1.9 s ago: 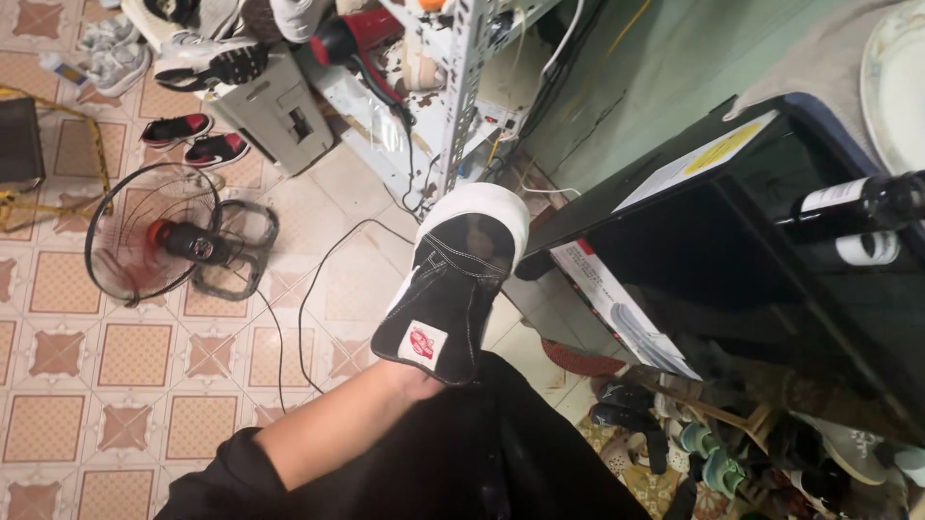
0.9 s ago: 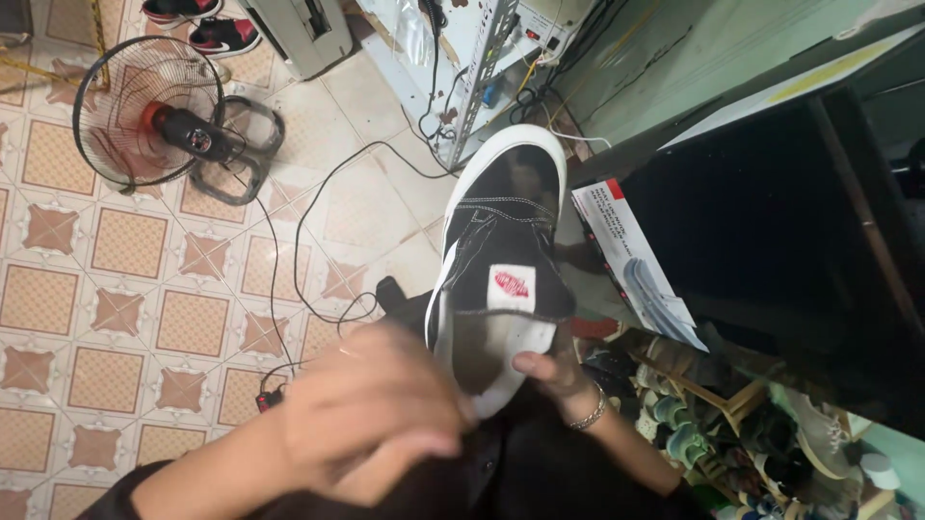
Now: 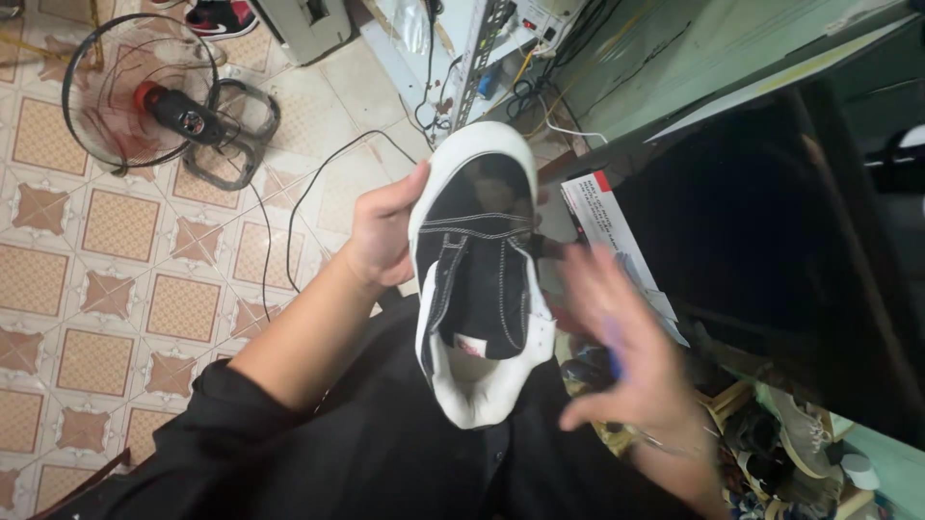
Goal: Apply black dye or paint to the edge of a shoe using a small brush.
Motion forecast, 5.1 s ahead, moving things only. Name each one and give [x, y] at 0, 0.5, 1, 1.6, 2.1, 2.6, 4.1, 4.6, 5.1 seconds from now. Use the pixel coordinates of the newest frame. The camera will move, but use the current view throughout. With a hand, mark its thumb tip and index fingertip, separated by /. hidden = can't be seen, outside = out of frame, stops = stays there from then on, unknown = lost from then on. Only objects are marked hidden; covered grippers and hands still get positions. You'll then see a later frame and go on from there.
black and white sneaker: [480, 274] [515, 298] [524, 296] [565, 310] [549, 311] [565, 330] [570, 320] stops
small blue paintbrush: [614, 344] outside outside outside outside hidden [735, 316] [741, 317] [730, 330]
left hand: [422, 156]/[503, 166] [493, 153]/[563, 190] [522, 175]/[576, 185] [588, 156]/[638, 200] [579, 162]/[624, 202] [588, 170]/[638, 204] [593, 168]/[649, 195] stops
right hand: [569, 425]/[602, 259] outside outside outside outside unknown

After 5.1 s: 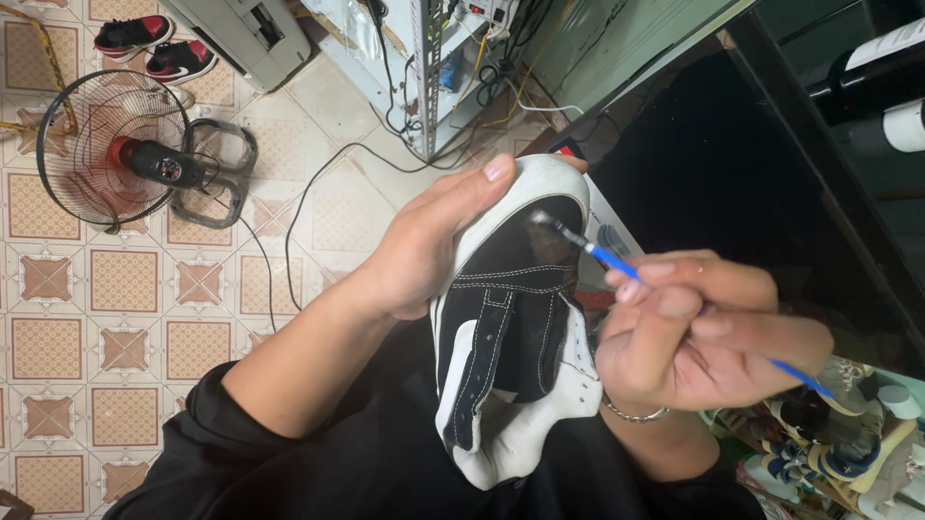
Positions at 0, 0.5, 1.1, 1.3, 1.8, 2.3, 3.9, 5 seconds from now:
black and white sneaker: [515, 318] [517, 320] [516, 317] [516, 320] [505, 316] [495, 319] [516, 325] [508, 313]
small blue paintbrush: [682, 303] [683, 303] [677, 319] [685, 309] [797, 302] outside hidden [652, 261]
left hand: [503, 156]/[578, 168] [505, 157]/[581, 169] [505, 156]/[579, 172] [507, 158]/[577, 178] [489, 147]/[559, 172] [493, 148]/[555, 194] [500, 142]/[575, 176] [487, 144]/[553, 192]
right hand: [679, 270]/[731, 295] [666, 266]/[722, 296] [667, 286]/[728, 319] [664, 267]/[719, 302] [837, 298]/[924, 343] outside unknown

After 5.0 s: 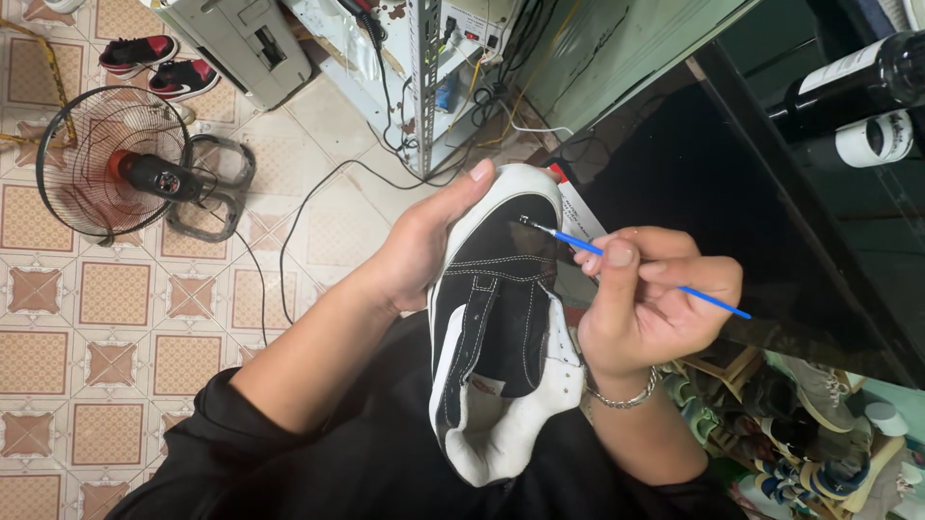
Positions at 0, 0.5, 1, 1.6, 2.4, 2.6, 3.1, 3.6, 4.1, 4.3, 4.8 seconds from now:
black and white sneaker: [502, 321] [502, 321] [502, 320] [504, 323] [482, 310] [488, 305] [493, 303] [494, 302] [505, 326] [509, 327] [504, 320]
small blue paintbrush: [636, 269] [629, 268] [635, 271] [635, 281] [841, 316] outside outside outside [828, 275] [682, 263] [671, 261]
left hand: [480, 162]/[542, 206] [481, 161]/[548, 197] [485, 158]/[553, 192] [487, 159]/[551, 199] [464, 158]/[527, 190] [473, 150]/[540, 176] [480, 148]/[543, 176] [480, 144]/[546, 172] [496, 159]/[557, 198] [502, 160]/[566, 184] [496, 155]/[564, 176]
right hand: [621, 242]/[659, 268] [621, 245]/[664, 267] [620, 244]/[664, 269] [624, 254]/[670, 281] [858, 276]/[900, 320] outside outside outside [839, 243]/[874, 272] [680, 239]/[717, 264] [648, 232]/[688, 256]

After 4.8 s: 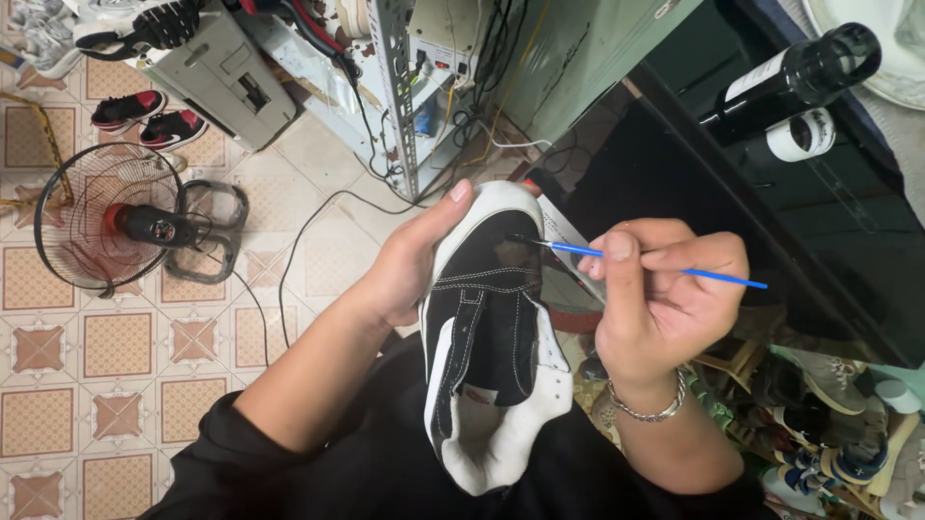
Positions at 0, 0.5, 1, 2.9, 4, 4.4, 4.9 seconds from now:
black and white sneaker: [491, 335] [492, 335] [491, 334] [467, 322] [477, 332] [470, 332] [492, 332]
small blue paintbrush: [639, 261] [630, 263] [626, 270] hidden outside outside [813, 184]
left hand: [464, 180]/[533, 191] [462, 177]/[534, 191] [458, 181]/[523, 205] [417, 181]/[494, 189] [423, 188]/[506, 196] [425, 190]/[501, 196] [453, 186]/[530, 186]

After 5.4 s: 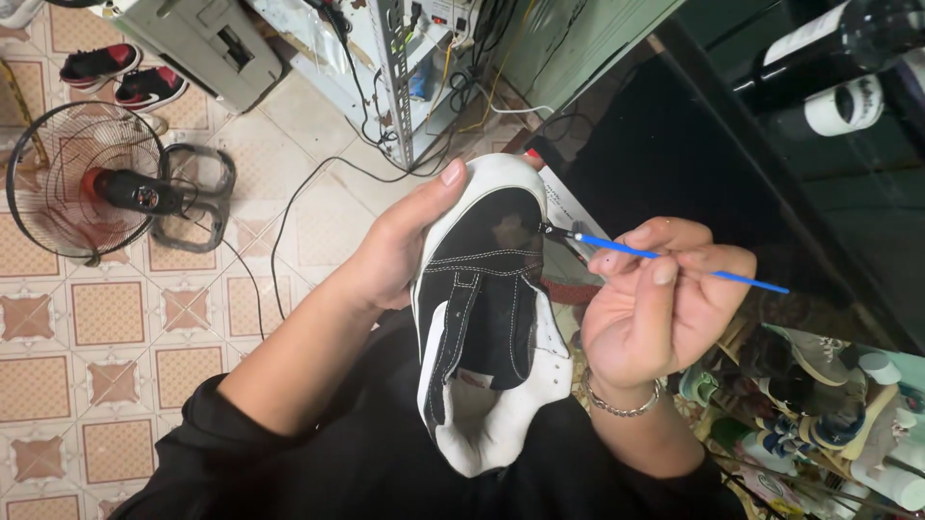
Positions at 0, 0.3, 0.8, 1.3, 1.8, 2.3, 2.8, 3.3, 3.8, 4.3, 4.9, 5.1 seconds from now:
black and white sneaker: [487, 312] [489, 309] [490, 309] [491, 308] [489, 311] [487, 314] [484, 315] [472, 319] [473, 291] [470, 292] [472, 301] [482, 312]
small blue paintbrush: [665, 260] [659, 265] [651, 271] [641, 270] [648, 269] [657, 276] [650, 279] [787, 298] outside outside outside [852, 251]
left hand: [456, 160]/[533, 172] [456, 158]/[534, 166] [456, 158]/[535, 163] [456, 158]/[534, 165] [455, 162]/[532, 182] [454, 161]/[530, 177] [451, 162]/[530, 172] [433, 159]/[512, 169] [433, 134]/[516, 152] [433, 138]/[510, 157] [441, 133]/[521, 153] [457, 142]/[531, 156]
right hand: [665, 256]/[686, 249] [652, 259]/[680, 257] [644, 263]/[674, 265] [643, 264]/[674, 267] [639, 259]/[667, 260] [652, 264]/[682, 266] [643, 259]/[679, 261] [769, 259]/[817, 266] outside outside outside [876, 236]/[902, 245]

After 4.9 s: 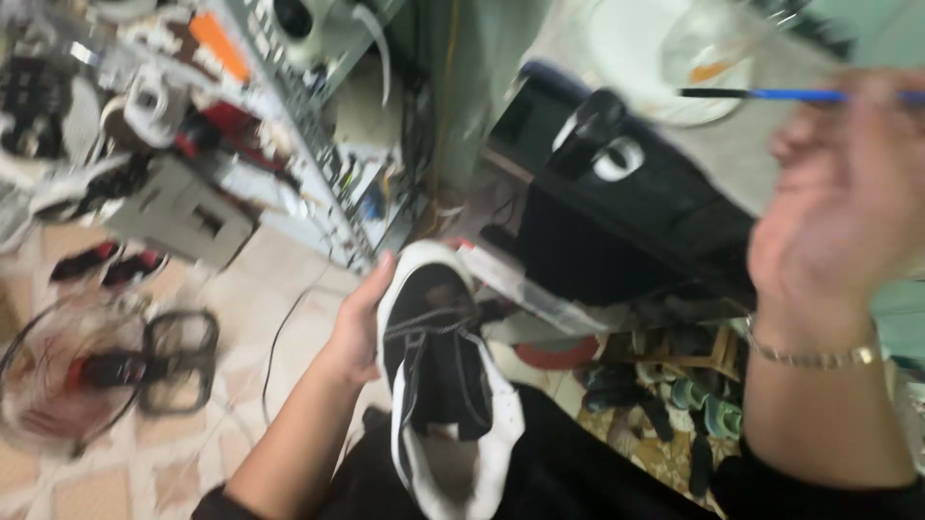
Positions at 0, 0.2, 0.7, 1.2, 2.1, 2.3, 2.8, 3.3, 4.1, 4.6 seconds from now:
small blue paintbrush: [809, 95] [703, 268] [568, 303] [571, 304] [571, 305] [571, 307] [571, 305] [581, 310] [575, 309] [820, 113]
left hand: [386, 249]/[456, 247] [399, 253]/[464, 248] [404, 251]/[471, 247] [402, 250]/[470, 246] [404, 250]/[470, 246] [403, 250]/[470, 246] [403, 250]/[470, 245] [401, 249]/[469, 246] [400, 252]/[465, 258] [382, 247]/[450, 243]
right hand: [833, 111]/[858, 110] [711, 254]/[734, 255] [571, 295]/[598, 293] [566, 296]/[593, 301] [560, 296]/[590, 302] [561, 297]/[591, 305] [558, 296]/[588, 302] [564, 297]/[598, 300] [563, 298]/[594, 304] [831, 110]/[890, 106]

